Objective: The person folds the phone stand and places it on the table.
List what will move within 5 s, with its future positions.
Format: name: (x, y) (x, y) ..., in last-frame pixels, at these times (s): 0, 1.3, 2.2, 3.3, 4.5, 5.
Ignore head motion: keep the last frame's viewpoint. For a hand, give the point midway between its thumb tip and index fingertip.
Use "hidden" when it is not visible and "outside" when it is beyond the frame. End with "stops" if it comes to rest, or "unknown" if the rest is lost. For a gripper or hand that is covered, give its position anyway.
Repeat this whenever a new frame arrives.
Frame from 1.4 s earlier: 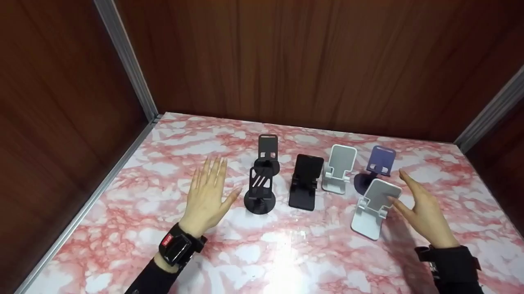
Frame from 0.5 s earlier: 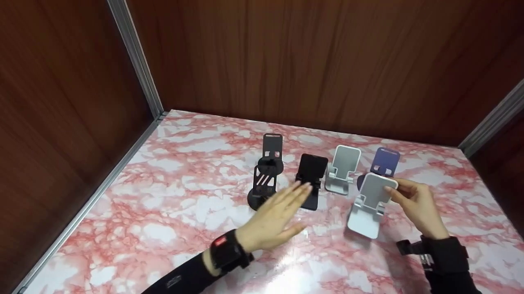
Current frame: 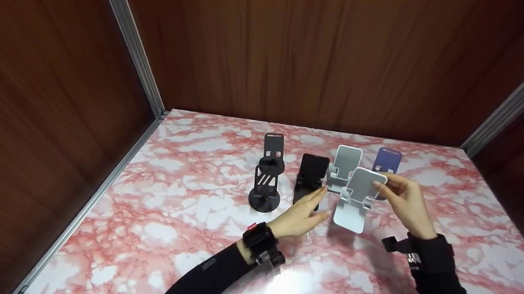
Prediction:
white folding phone stand: (359, 199) (350, 198) (343, 194) (339, 186) (356, 198) (382, 212)
left hand: (332, 195) (339, 206) (334, 185) (333, 187) (331, 193) (325, 201)
right hand: (376, 177) (362, 181) (352, 187) (354, 184) (367, 197) (394, 213)

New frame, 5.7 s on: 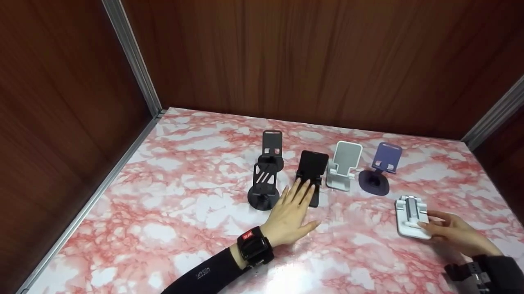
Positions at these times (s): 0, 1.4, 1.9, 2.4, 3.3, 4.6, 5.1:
purple phone stand: (381, 168) (381, 168) (381, 168) (381, 169) (388, 170) (352, 181) (353, 182)
right hand: (425, 216) (419, 169) (406, 158) (398, 163) (407, 166) (373, 175) (375, 176)

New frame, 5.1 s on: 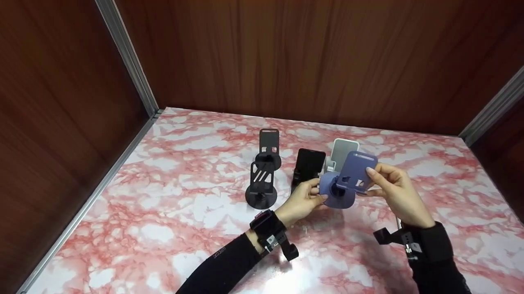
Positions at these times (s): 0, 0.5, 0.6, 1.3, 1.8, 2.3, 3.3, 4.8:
right hand: (371, 173) (371, 175) (370, 176) (367, 183) (363, 188) unknown

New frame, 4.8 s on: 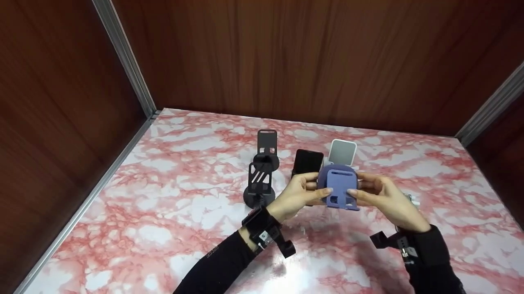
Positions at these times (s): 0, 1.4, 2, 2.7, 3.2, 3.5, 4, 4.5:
purple phone stand: (339, 187) (336, 188) (340, 186) (356, 180) (377, 174) (391, 171) (389, 175) (379, 190)
left hand: (337, 181) (334, 182) (332, 171) (312, 170) (298, 177) unknown
right hand: (352, 180) (347, 182) (351, 180) (367, 176) (391, 170) (405, 166) (402, 169) (392, 180)

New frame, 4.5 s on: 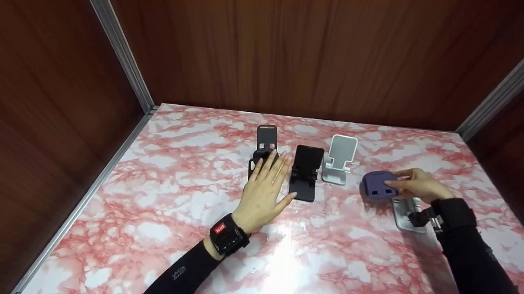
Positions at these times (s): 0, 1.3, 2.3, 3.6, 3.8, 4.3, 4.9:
purple phone stand: (380, 185) (371, 200) stops
white folding phone stand: (339, 160) (339, 160) (339, 160) (341, 160) (340, 160) (345, 160) (358, 157)
right hand: (393, 176) (380, 195) (378, 185) (353, 153) (351, 152) (357, 150) (372, 151)

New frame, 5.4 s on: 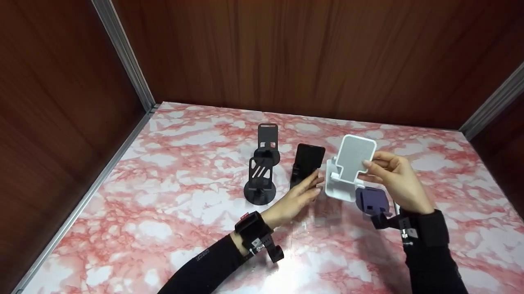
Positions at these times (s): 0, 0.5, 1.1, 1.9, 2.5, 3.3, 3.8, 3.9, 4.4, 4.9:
white folding phone stand: (349, 168) (333, 177) (331, 178) (333, 181) (332, 182) (329, 184) (325, 186) (323, 186) stops
right hand: (366, 159) (350, 167) (348, 163) (340, 166) (340, 166) (340, 166) (336, 170) (334, 171) (330, 176) (333, 180)

